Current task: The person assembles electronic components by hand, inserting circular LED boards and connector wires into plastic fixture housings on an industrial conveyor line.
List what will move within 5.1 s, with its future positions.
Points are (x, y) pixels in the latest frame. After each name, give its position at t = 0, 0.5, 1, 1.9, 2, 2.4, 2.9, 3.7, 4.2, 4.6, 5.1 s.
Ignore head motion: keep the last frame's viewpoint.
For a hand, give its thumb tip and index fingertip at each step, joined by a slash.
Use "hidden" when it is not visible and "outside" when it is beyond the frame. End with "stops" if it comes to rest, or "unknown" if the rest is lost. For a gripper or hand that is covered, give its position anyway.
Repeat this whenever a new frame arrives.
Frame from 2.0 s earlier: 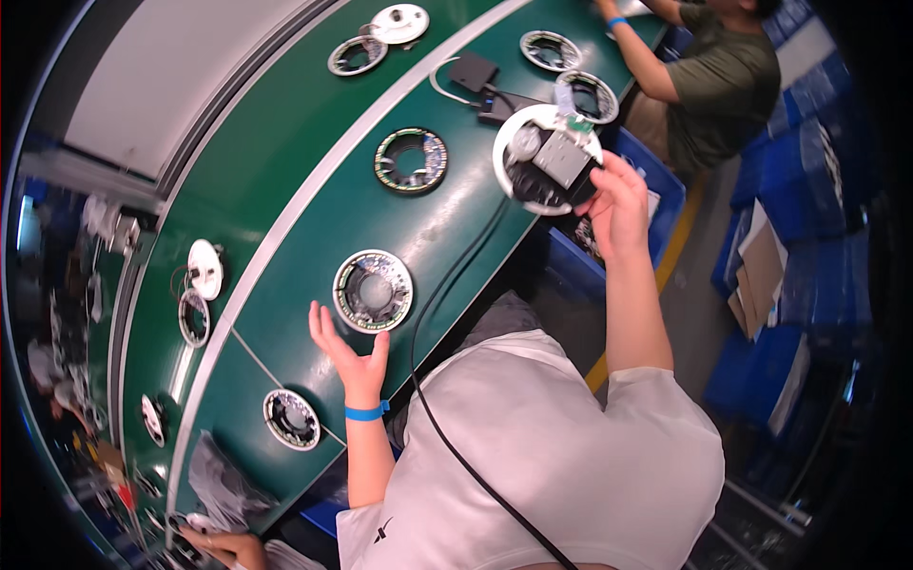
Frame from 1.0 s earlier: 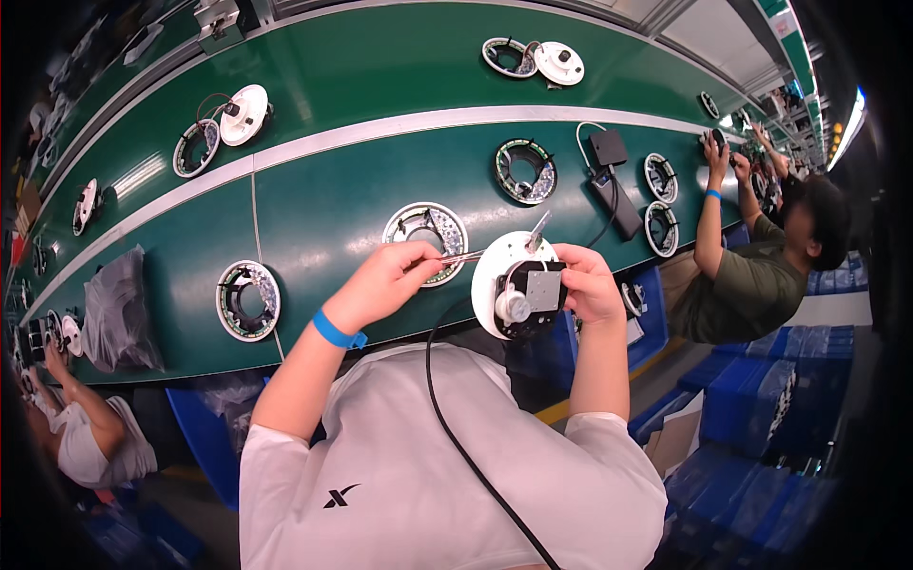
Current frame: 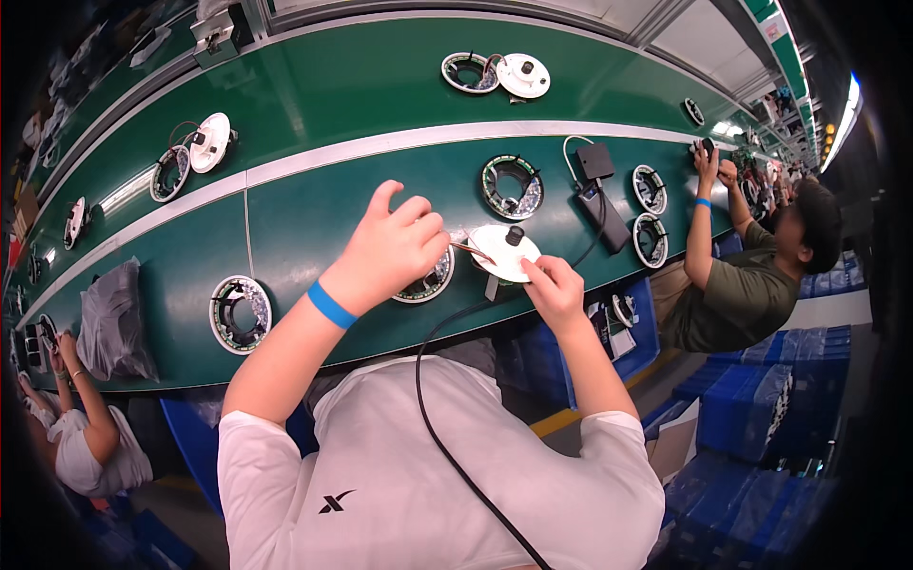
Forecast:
ring housing with circular LED board: (419, 266) (419, 266) (419, 266) (424, 257) (423, 257) (432, 259) (435, 259) (438, 262) (434, 262) (432, 261) (423, 263)
left hand: (428, 243)/(439, 239) (405, 249)/(413, 244) (455, 323)/(454, 309) (394, 270)/(378, 220) (411, 279)/(381, 215) (435, 300)/(406, 211) (439, 297)/(416, 217) (443, 297)/(422, 218) (445, 299)/(423, 219) (443, 300)/(421, 221) (422, 262)/(408, 216)
right hand: (532, 278)/(524, 262) (516, 285)/(517, 266) (488, 225)/(487, 217) (469, 238)/(470, 240) (465, 241)/(466, 243) (460, 239)/(466, 239) (462, 231)/(475, 230) (468, 230)/(483, 226) (463, 234)/(479, 222) (467, 234)/(485, 215) (469, 214)/(481, 201)

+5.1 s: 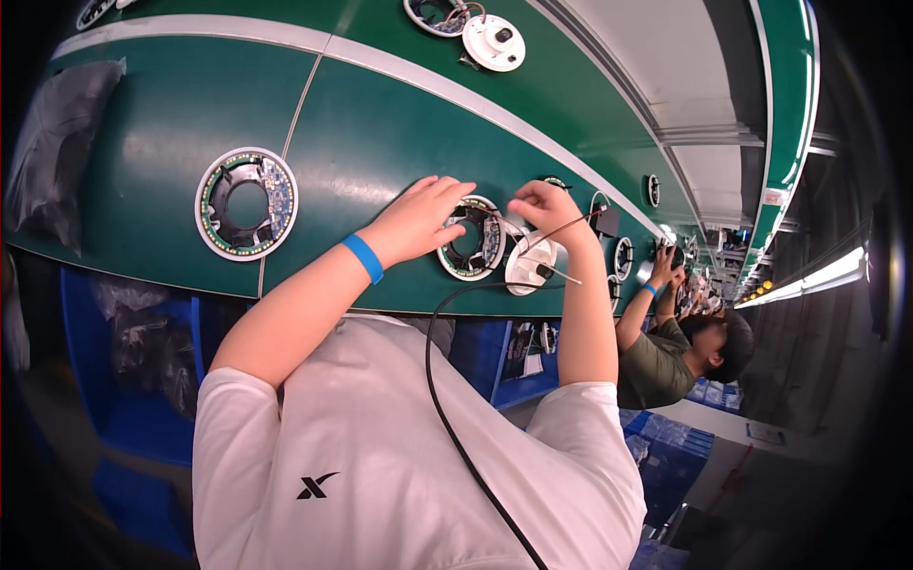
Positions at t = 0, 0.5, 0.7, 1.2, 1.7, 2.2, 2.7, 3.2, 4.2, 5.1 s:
left hand: (461, 233)/(472, 185) (442, 198)/(452, 183) (443, 199)/(447, 191) (444, 303)/(444, 298) (445, 303)/(443, 296) (447, 299)/(444, 295) (464, 263)/(476, 210) (465, 282)/(478, 208) (462, 278)/(475, 202) (446, 276)/(464, 200)
right hand: (510, 210)/(519, 203) (591, 207)/(566, 197) (596, 217)/(580, 212) (513, 229)/(517, 228) (495, 235)/(498, 231) (500, 235)/(503, 235) (497, 234)/(503, 236) (500, 236)/(510, 244) (497, 235)/(506, 240) (563, 286)/(564, 270)

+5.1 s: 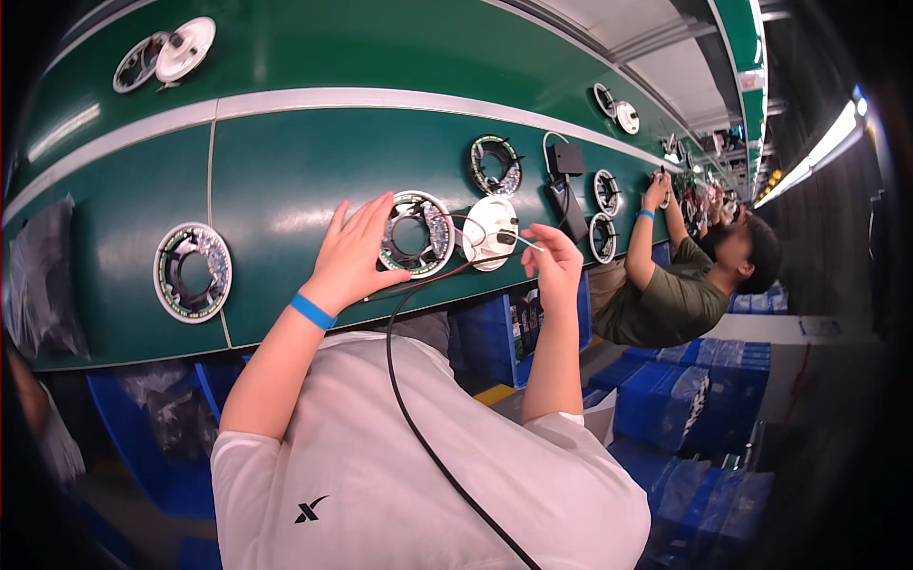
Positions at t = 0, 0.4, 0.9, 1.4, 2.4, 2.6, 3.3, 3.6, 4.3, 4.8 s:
left hand: (403, 274)/(391, 195) (398, 273)/(386, 194) (405, 274)/(389, 195) (411, 271)/(395, 201) (423, 269)/(402, 206) (423, 269)/(403, 206) (422, 268)/(401, 205) (417, 258)/(403, 208) (386, 294)/(383, 291) (362, 293)/(371, 287)
right hand: (535, 243)/(531, 226) (518, 245)/(515, 236) (498, 201)/(494, 207) (478, 214)/(479, 218) (455, 226)/(467, 228) (456, 226)/(468, 226) (457, 224)/(466, 229) (456, 224)/(470, 226) (422, 295)/(411, 285) (434, 287)/(425, 278)

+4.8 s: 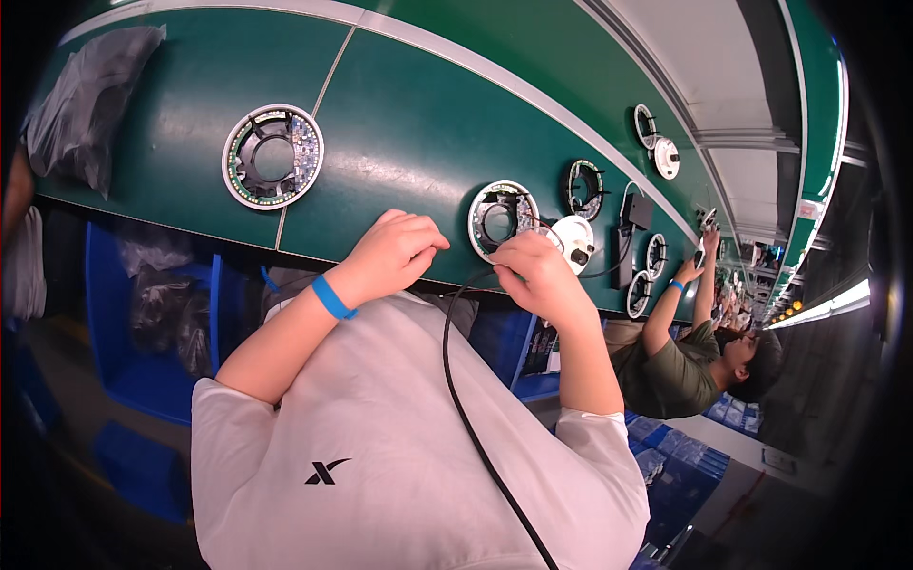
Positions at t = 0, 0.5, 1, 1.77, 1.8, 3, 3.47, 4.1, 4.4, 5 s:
left hand: (431, 251)/(442, 249) (439, 289)/(446, 277) (448, 278)/(448, 269) (479, 215)/(490, 209) (481, 214)/(494, 208) (487, 244)/(485, 240) (499, 244)/(498, 238) (489, 259)/(506, 186) stops
right hand: (501, 273)/(497, 261) (496, 299)/(495, 282) (485, 273)/(493, 269) (498, 285)/(495, 274) (498, 291)/(495, 280) (507, 256)/(511, 252) (504, 249)/(500, 248) (530, 234)/(531, 238) stops

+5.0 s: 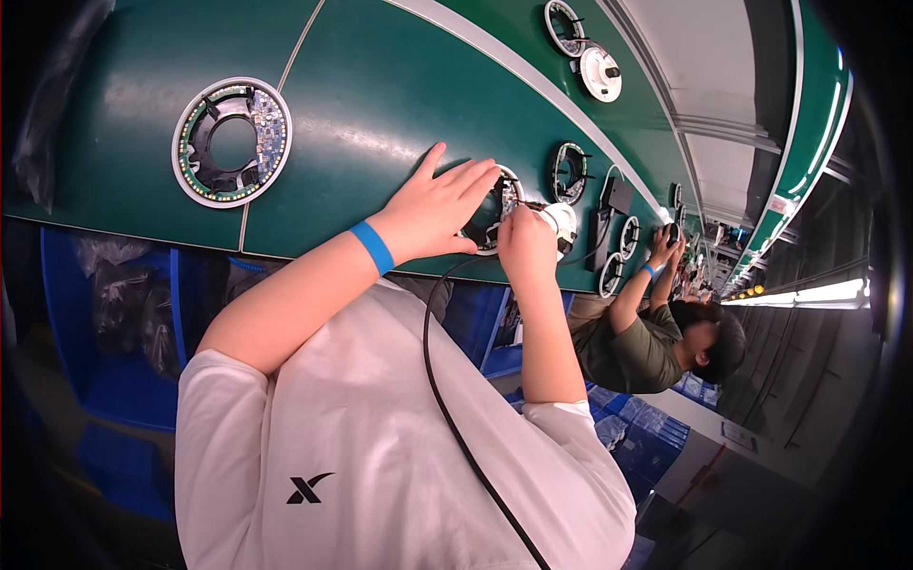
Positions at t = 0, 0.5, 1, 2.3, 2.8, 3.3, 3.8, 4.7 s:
white round base plate with motor and wires: (559, 228) (559, 228) (559, 228) (526, 224) (419, 28) outside outside outside
ring housing with circular LED board: (489, 209) (489, 209) (491, 209) (512, 199) outside outside hidden hidden
left hand: (470, 244)/(493, 169) (470, 245)/(493, 169) (467, 247)/(492, 170) (439, 142)/(431, 130) outside outside outside outside
right hand: (510, 217)/(515, 223) (509, 218)/(514, 223) (507, 217)/(509, 222) (535, 232)/(534, 213) (432, 43)/(436, 28) outside outside (341, 37)/(334, 28)

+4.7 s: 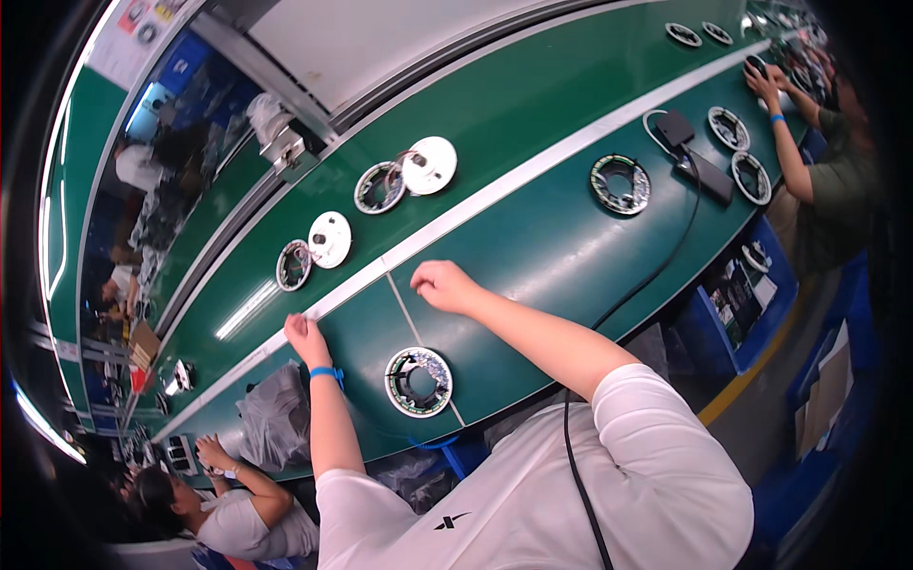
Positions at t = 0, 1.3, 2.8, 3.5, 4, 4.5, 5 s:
ring housing with circular LED board: (418, 380) (522, 310) (534, 312) (490, 328) (489, 327) (506, 321) (507, 320)
white round base plate with motor and wires: hidden hidden hidden hidden hidden (741, 273) (777, 239)
left hand: (306, 322)/(293, 314) (533, 346)/(475, 313) (517, 354)/(514, 336) (469, 362)/(473, 348) (472, 361)/(475, 348) (508, 358)/(461, 297) (511, 357)/(470, 288)
right hand: (421, 286)/(414, 286) (528, 280)/(526, 274) (547, 280)/(542, 272) (699, 273)/(698, 273) (660, 255)/(661, 249) (743, 283)/(742, 287) (787, 258)/(784, 262)

